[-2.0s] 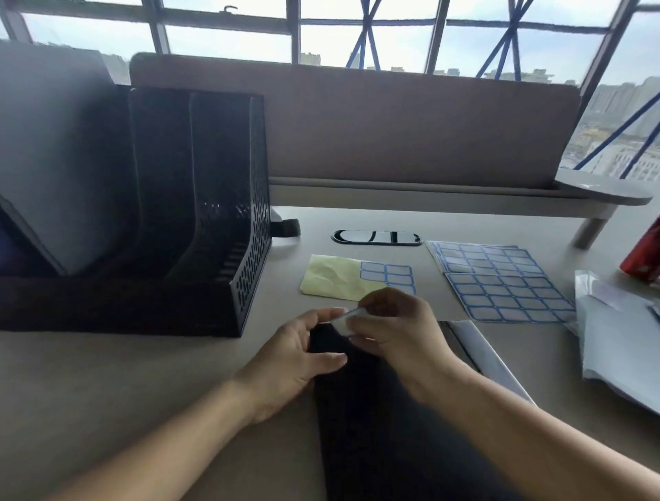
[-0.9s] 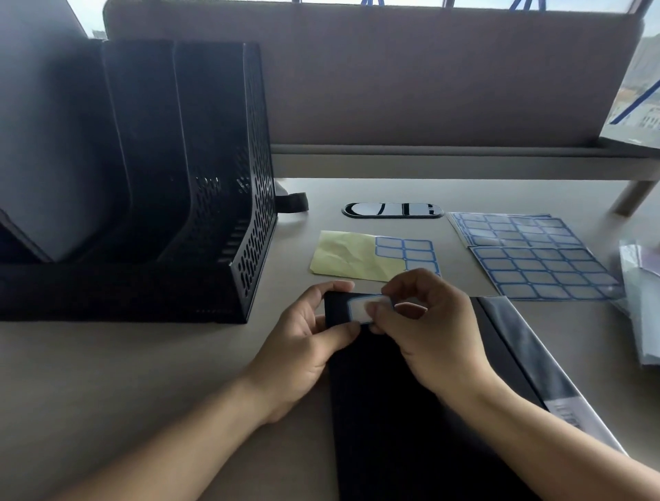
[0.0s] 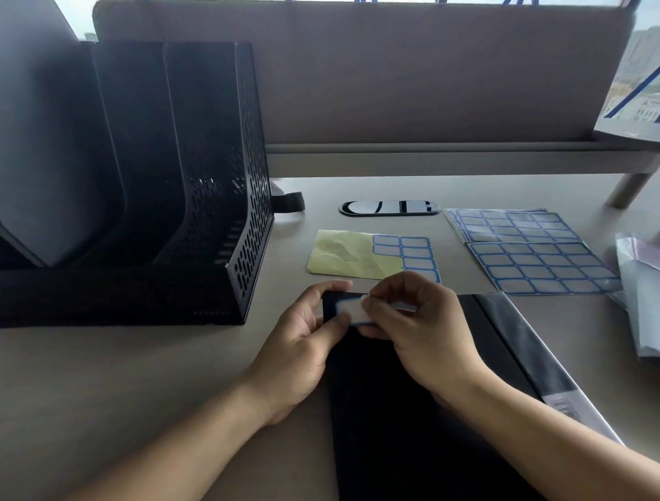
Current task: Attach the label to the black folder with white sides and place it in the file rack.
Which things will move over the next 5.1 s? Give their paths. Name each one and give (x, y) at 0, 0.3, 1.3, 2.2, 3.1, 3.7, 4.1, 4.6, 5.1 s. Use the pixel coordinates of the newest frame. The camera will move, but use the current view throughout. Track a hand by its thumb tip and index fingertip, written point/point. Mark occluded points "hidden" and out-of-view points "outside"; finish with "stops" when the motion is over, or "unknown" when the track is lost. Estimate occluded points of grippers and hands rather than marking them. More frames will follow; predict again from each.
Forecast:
black folder with white sides: (449, 406) (447, 406) (446, 407) (445, 410) (446, 413) (446, 417) (444, 414) (446, 420) (445, 420)
left hand: (349, 314)/(358, 286) (346, 316)/(353, 285) (351, 290)/(358, 313) (352, 310)/(360, 306) (347, 309)/(357, 305) (354, 311)/(363, 307) (353, 308)/(360, 300) (359, 309)/(373, 315) (352, 307)/(374, 313)
right hand: (364, 301)/(369, 303) (365, 301)/(368, 303) (365, 303)/(373, 306) (364, 306)/(370, 308) (364, 307)/(385, 308) (354, 294)/(361, 282) (354, 293)/(369, 309) (357, 324)/(363, 317) (348, 325)/(366, 312)

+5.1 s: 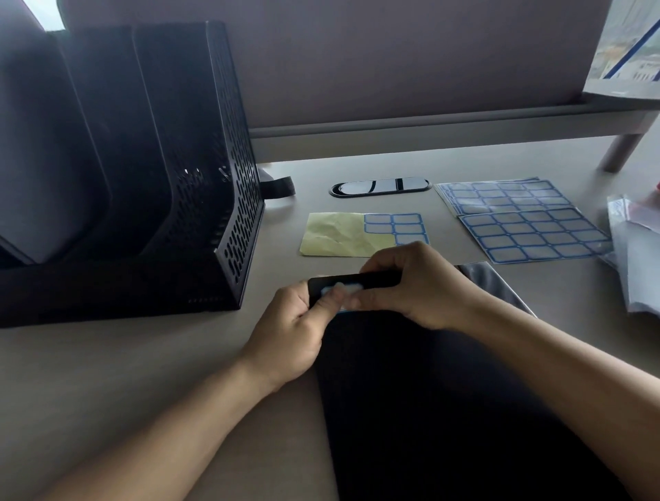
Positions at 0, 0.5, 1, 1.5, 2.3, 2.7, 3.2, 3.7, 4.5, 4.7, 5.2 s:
black folder with white sides: (438, 384) (440, 386) (440, 386) (441, 388) (441, 386) (445, 390) (449, 394) (406, 325) (129, 104) outside outside
white label with blue border: (342, 295) (345, 297) (345, 301) (346, 297) (345, 300) (347, 302) (348, 299) (270, 198) hidden hidden outside
left hand: (343, 282)/(365, 288) (341, 283)/(368, 301) (336, 276)/(309, 318) (341, 300)/(364, 293) (344, 274)/(328, 313) (345, 282)/(352, 298) (343, 290)/(363, 284) (264, 192)/(272, 170) outside unknown
right hand: (340, 300)/(358, 288) (339, 306)/(363, 289) (340, 284)/(356, 293) (344, 302)/(359, 291) (338, 306)/(361, 294) (346, 280)/(358, 290) (354, 301)/(360, 285) (469, 231)/(460, 245) (284, 19)/outside outside outside

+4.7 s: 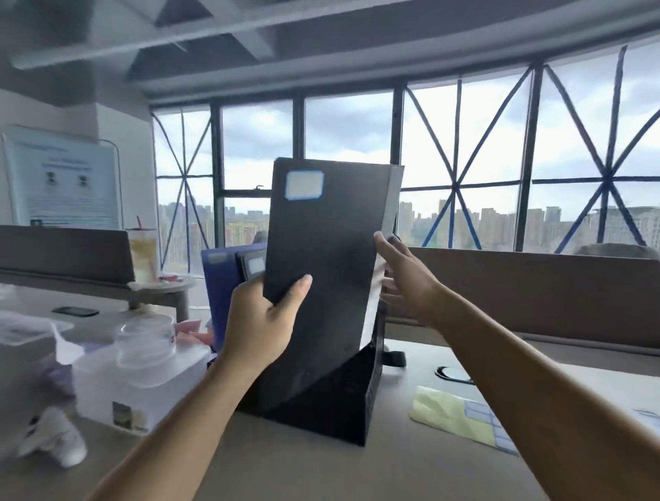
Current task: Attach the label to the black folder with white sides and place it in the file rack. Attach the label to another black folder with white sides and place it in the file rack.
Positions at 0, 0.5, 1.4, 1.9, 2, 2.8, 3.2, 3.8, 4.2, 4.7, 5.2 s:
black folder with white sides: (325, 284) (306, 260) (305, 307) (308, 309) (323, 309) stops
black folder with white sides: hidden hidden hidden hidden hidden outside outside outside outside outside (556, 340)
white label with blue border: (304, 185) (299, 206) (296, 269) (301, 267) (323, 268) stops
left hand: (304, 276)/(308, 279) (294, 256)/(298, 266) (294, 309)/(300, 297) (290, 327)/(281, 317) (289, 335)/(279, 326) outside outside outside outside outside (468, 313)/(456, 337)
right hand: (374, 233)/(379, 231) (325, 210)/(339, 211) (304, 269)/(320, 270) (298, 289)/(313, 300) (315, 310)/(326, 310) outside outside outside outside outside (600, 266)/(658, 221)

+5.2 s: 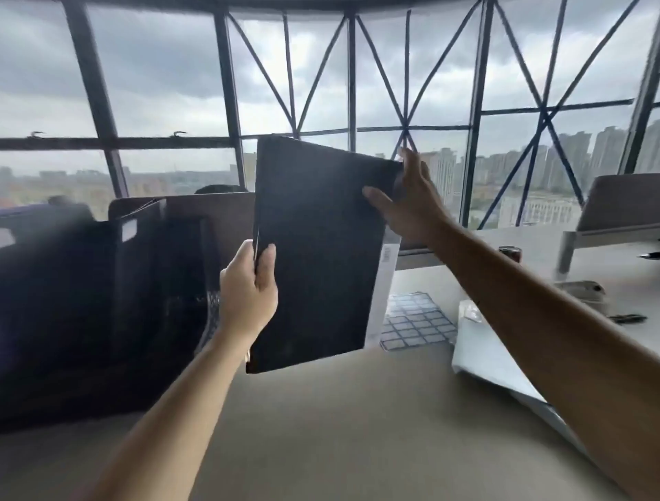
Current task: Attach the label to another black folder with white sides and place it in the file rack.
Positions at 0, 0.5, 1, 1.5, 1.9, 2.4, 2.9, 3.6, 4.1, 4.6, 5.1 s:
black folder with white sides: (322, 253) (300, 339) (351, 395) (365, 411) (365, 413) (363, 396) stops
white label with blue border: hidden hidden hidden hidden hidden hidden hidden hidden (280, 286) (302, 279) (314, 270)
yellow label backing sheet: (293, 339) (293, 339) (293, 339) (293, 339) (293, 339) (300, 341) (301, 340) (291, 331) (289, 309) (313, 311) (330, 300)
left hand: (269, 246)/(262, 272) (233, 307)/(234, 314) (284, 332)/(270, 356) (312, 362)/(280, 376) (289, 346)/(272, 361) (312, 345)/(287, 330) (319, 344)/(296, 318) (303, 309)/(278, 303) (285, 295)/(270, 273) (305, 302)/(297, 272) (310, 298)/(305, 273)
right hand: (363, 189)/(397, 149) (331, 278)/(339, 291) (368, 337)/(378, 350) (357, 358)/(373, 336) (325, 362)/(331, 343) (328, 357)/(333, 343) (326, 355)/(333, 343) (326, 356)/(333, 339) (310, 293)/(310, 275) (309, 297)/(312, 267) (333, 279)/(330, 261)

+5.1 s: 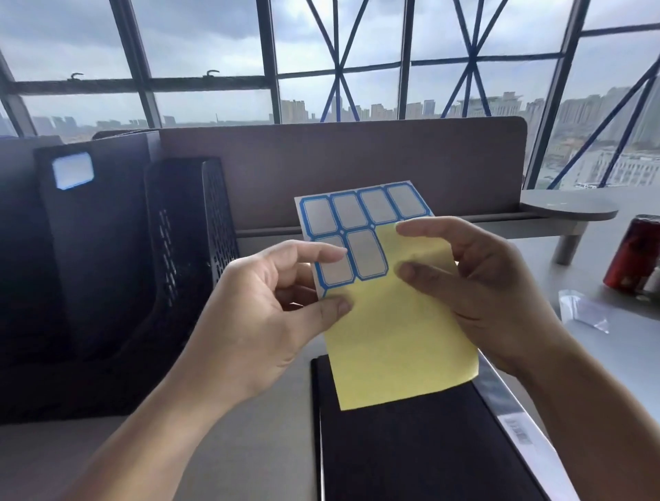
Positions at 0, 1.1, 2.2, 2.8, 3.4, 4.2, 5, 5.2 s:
white label with blue border: (366, 253) (369, 273) (368, 285) (381, 281) (346, 353) (383, 339) (382, 310) (392, 315)
yellow label backing sheet: (387, 297) (374, 316) (379, 341) (389, 355) (326, 415) (358, 395) (366, 378) (361, 384)
left hand: (357, 308)/(349, 258) (364, 296)/(358, 256) (367, 301)/(368, 261) (371, 311)/(377, 259) (313, 326)/(349, 283) (331, 304)/(348, 287) (366, 317)/(380, 310) (362, 318)/(365, 309)
right hand: (401, 272)/(396, 237) (357, 294)/(354, 267) (383, 273)/(368, 291) (380, 276)/(384, 289) (339, 346)/(313, 322) (371, 321)/(364, 325) (380, 298)/(378, 301) (386, 294)/(384, 291)

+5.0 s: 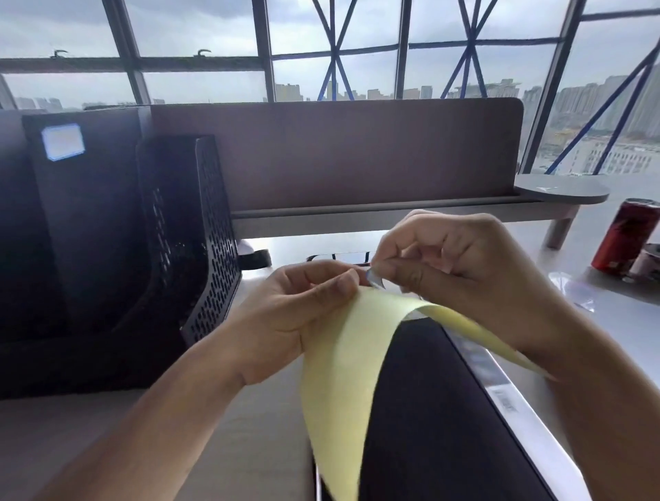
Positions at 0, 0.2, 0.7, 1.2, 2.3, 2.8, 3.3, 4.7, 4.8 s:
black folder with white sides: (428, 413) (428, 413) (428, 413) (428, 413) (428, 413) (431, 444) (455, 470) (445, 455) (445, 455)
white label with blue border: (376, 279) (386, 284) (388, 261) (370, 299) (383, 288) (387, 331) (414, 355) (357, 361) (357, 364)
yellow label backing sheet: (361, 341) (356, 348) (322, 347) (278, 325) (276, 359) (271, 318) (272, 330) stops
left hand: (361, 283)/(374, 281) (357, 286)/(360, 281) (335, 289)/(337, 276) (267, 307)/(255, 276) (356, 311)/(350, 292) (330, 344)/(293, 313) (358, 380)/(352, 334) (343, 356)/(343, 371) (342, 358)/(341, 372)
right hand: (375, 267)/(373, 271) (380, 264)/(379, 261) (401, 244)/(404, 250) (374, 283)/(377, 283) (387, 278)/(393, 278) (395, 326)/(396, 326) (423, 341)/(423, 350) (375, 347)/(372, 344) (369, 350)/(367, 352)

